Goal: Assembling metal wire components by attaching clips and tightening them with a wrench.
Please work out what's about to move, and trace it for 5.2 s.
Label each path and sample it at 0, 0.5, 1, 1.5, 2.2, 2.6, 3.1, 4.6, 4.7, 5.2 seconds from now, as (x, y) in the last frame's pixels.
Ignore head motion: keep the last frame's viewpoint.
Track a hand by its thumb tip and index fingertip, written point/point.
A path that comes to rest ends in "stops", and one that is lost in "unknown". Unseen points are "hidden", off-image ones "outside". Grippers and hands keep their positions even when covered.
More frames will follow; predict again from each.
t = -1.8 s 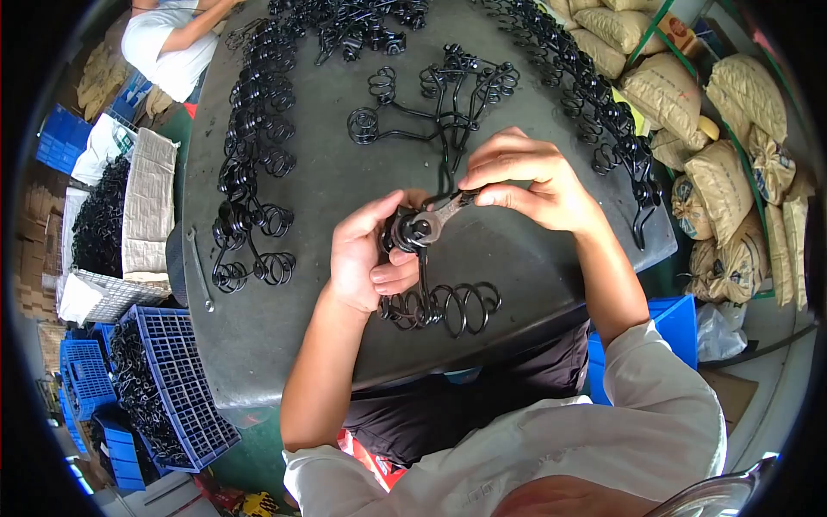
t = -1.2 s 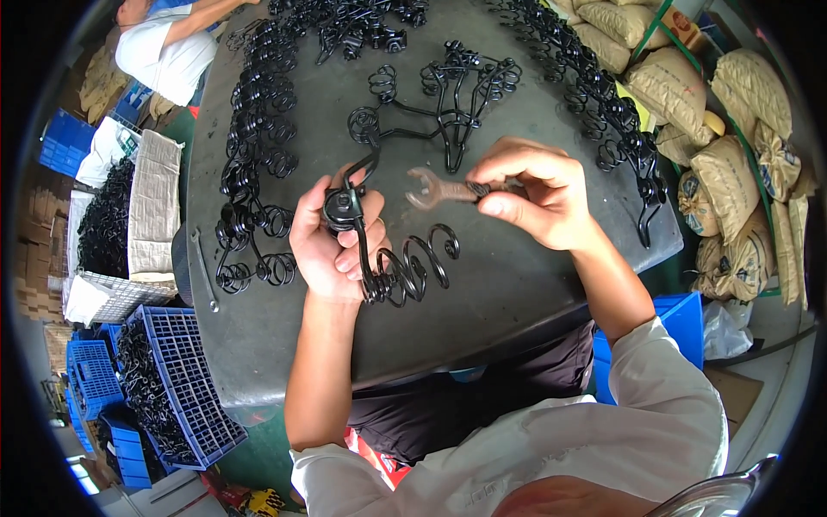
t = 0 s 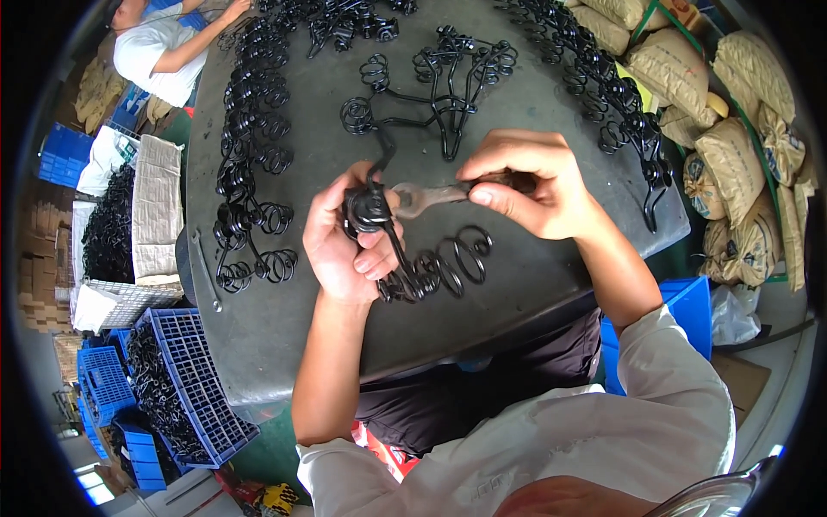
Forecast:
open-end wrench with wrapped handle: (465, 190) (459, 195) (454, 197) (450, 198) (453, 192) (446, 199) (480, 189) (437, 195) (445, 192) (460, 160)
black wire saddle spring assembly with clamp: (390, 237) (406, 264) (405, 262) (395, 242) (408, 268) (402, 241) (394, 232) (385, 238) (382, 243) (381, 235)
left hand: (334, 178)/(367, 177) (374, 183)/(406, 204) (376, 181)/(408, 199) (326, 188)/(365, 183) (385, 187)/(409, 201) (350, 183)/(382, 189) (351, 177)/(385, 182) (341, 183)/(376, 187) (340, 184)/(375, 191) (336, 178)/(370, 180)
right hand: (474, 194)/(471, 179) (477, 202)/(463, 181) (471, 200)/(462, 184) (468, 206)/(453, 182) (478, 198)/(459, 178) (463, 211)/(454, 186) (495, 198)/(487, 176) (454, 206)/(442, 185) (467, 199)/(457, 174) (480, 168)/(466, 151)

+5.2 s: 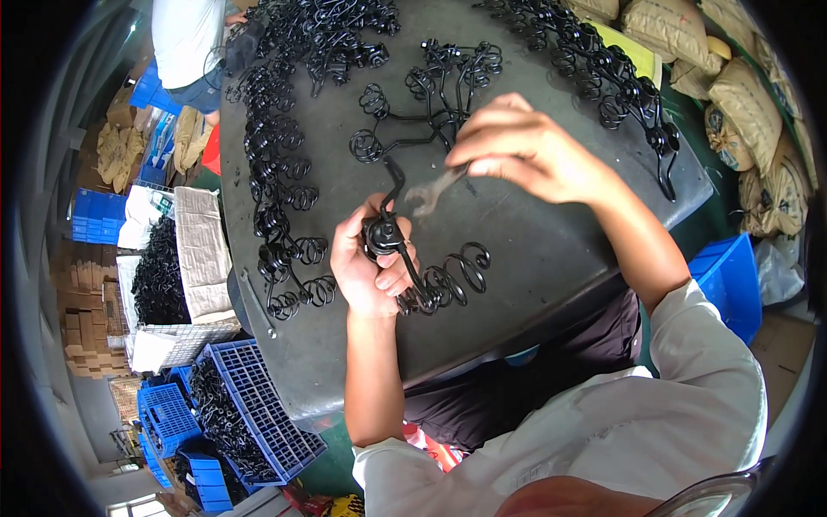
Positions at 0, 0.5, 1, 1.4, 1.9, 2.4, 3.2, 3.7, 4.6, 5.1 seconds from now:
open-end wrench with wrapped handle: (456, 173) (448, 204) (454, 213) (461, 224) (463, 211) (492, 133) (530, 114) (521, 120) (515, 127) (512, 127)
black wire saddle spring assembly with clamp: (402, 252) (421, 267) (429, 280) (440, 297) (436, 280) (403, 261) (291, 405) (299, 430) (303, 334) (304, 330)
left hand: (354, 209)/(382, 206) (383, 211)/(413, 219) (401, 216)/(446, 214) (414, 226)/(461, 229) (412, 214)/(444, 222) (360, 210)/(388, 215) (243, 413)/(246, 387) (255, 433)/(251, 408) (285, 309)/(274, 310) (328, 326)/(292, 335)
right hand: (476, 176)/(460, 163) (470, 206)/(452, 193) (477, 212)/(456, 205) (488, 224)/(462, 219) (483, 212)/(465, 201) (503, 136)/(486, 119) (542, 119)/(532, 111) (531, 124)/(525, 113) (534, 127)/(522, 122) (533, 128)/(521, 123)

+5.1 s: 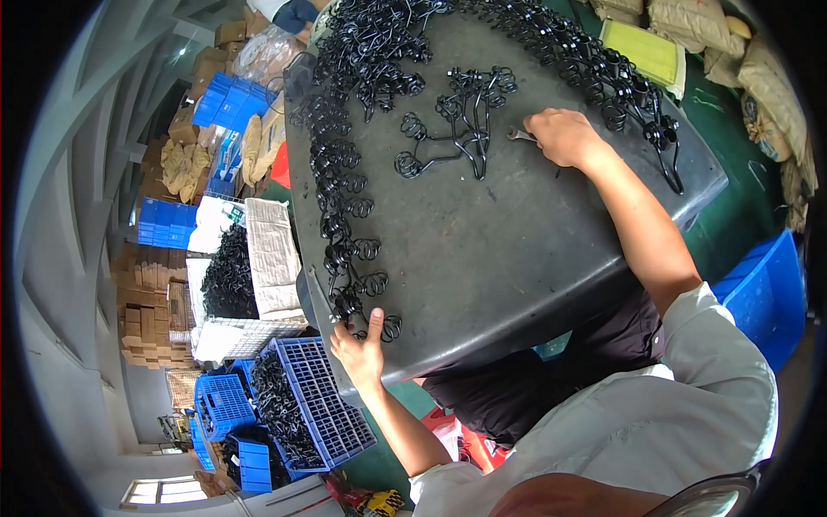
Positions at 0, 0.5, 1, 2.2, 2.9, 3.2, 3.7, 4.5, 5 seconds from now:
black wire saddle spring assembly with clamp: (358, 314) (355, 313) (351, 299) (442, 272) stops
left hand: (379, 312)/(349, 320) (365, 316)/(349, 319) (357, 303)/(347, 305) (354, 249)/(322, 248) (332, 219)/(313, 225) (352, 175)/(311, 163) (330, 136)/(297, 131) (352, 114)/(317, 101) (333, 115)/(316, 113)
right hand: (550, 137)/(541, 134) (548, 140)/(538, 134) (547, 136)/(537, 131) (551, 138)/(536, 131) (555, 146)/(539, 134) (549, 151)/(533, 137) (557, 153)/(543, 141) stops

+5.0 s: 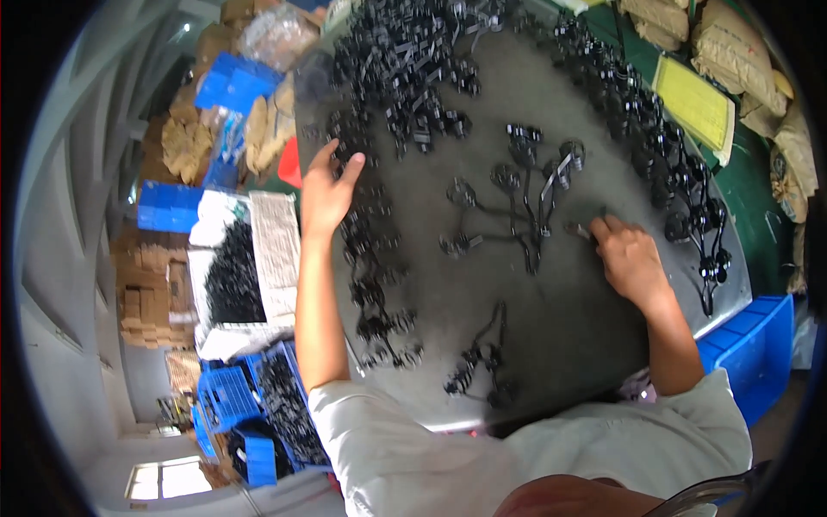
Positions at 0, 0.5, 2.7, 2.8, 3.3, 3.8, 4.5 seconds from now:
open-end wrench with wrapped handle: (592, 235) (590, 242) (602, 229) (595, 235) (608, 276) stops
black wire saddle spring assembly with clamp: (482, 361) (491, 350) (381, 361) stops
black V-shaped wire frame with two coils: (488, 225) (488, 225) (488, 225) (489, 224) (498, 222) (476, 223) (470, 225)
black V-shaped wire frame with two coils: (532, 211) (532, 211) (532, 211) (532, 211) (530, 206) (534, 206) (553, 183)
left hand: (359, 157)/(336, 146) (507, 370)/(462, 358) (446, 229)/(431, 218) (451, 224)/(441, 216) (488, 224)/(463, 215) (463, 224)/(446, 230) (467, 225)/(444, 233)
right hand: (612, 249)/(601, 234) (610, 235)/(602, 218) (605, 201)/(613, 184) (599, 202)/(606, 187) (532, 237)/(546, 210) (552, 215)/(545, 210) (584, 198)/(584, 183)

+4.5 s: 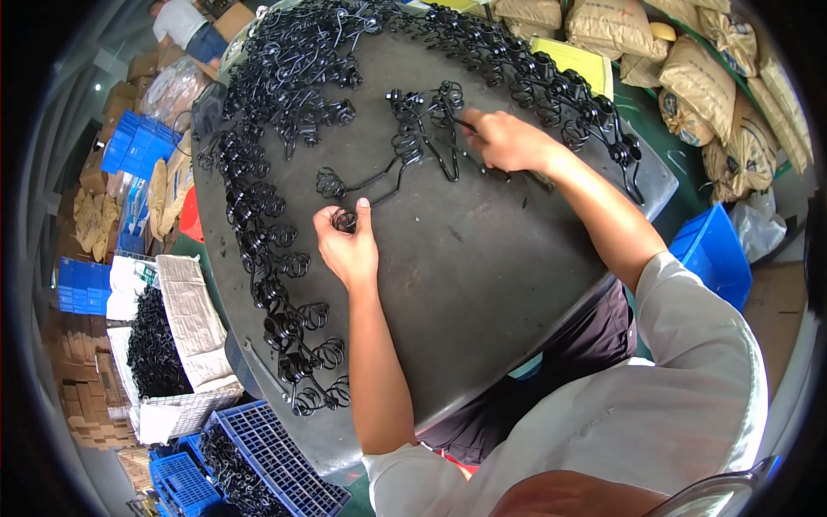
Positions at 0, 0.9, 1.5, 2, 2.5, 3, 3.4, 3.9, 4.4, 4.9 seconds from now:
black V-shaped wire frame with two coils: (367, 191) (390, 214) (375, 253) (400, 275) (407, 254) (410, 248) (397, 254) (387, 264) stops
black V-shaped wire frame with two coils: (442, 138) (428, 172) (432, 181) stops
small black bolt clamp: hidden hidden hidden hidden hidden (344, 100) (343, 154) (345, 186) (348, 193) (360, 200)
left hand: (365, 199)/(344, 216) (367, 222)/(356, 220) (310, 218)/(312, 215) (376, 206)/(382, 220) (374, 192)/(383, 206) (371, 188)/(381, 202) (346, 194)/(364, 203) (342, 205)/(341, 205) (344, 206)/(329, 199) (351, 209)/(329, 197)
right hand: (475, 140)/(472, 130) (425, 164)/(441, 166) (439, 259)/(426, 261) (440, 227)/(446, 221) (382, 152)/(381, 138) (353, 124)/(343, 106) (348, 171)/(351, 155) (340, 168)/(349, 178) (366, 195)/(342, 178) (364, 190)/(336, 175)

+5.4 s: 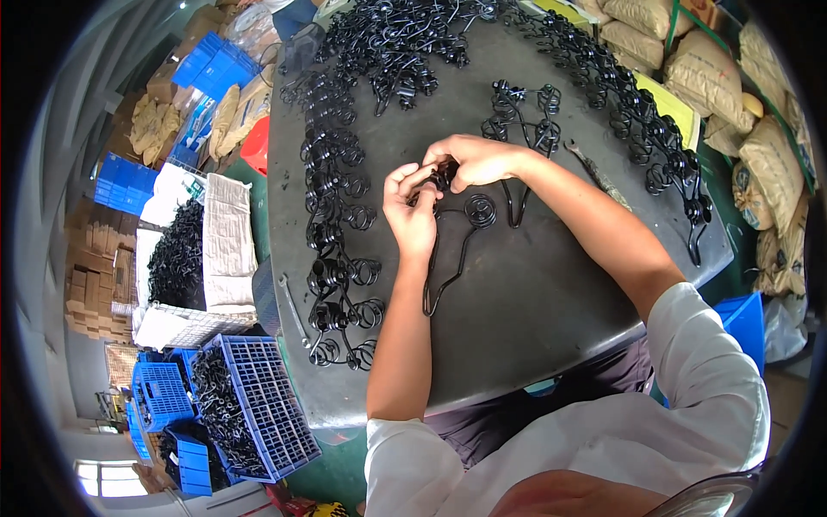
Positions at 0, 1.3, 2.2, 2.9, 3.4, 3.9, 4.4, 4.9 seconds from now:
right hand: (458, 188)/(431, 176) (453, 172)/(429, 158) (453, 174)/(432, 161) (449, 168)/(432, 163) (451, 171)/(430, 161) (448, 173)/(427, 163) (445, 179)/(425, 167) (433, 183)/(426, 175)

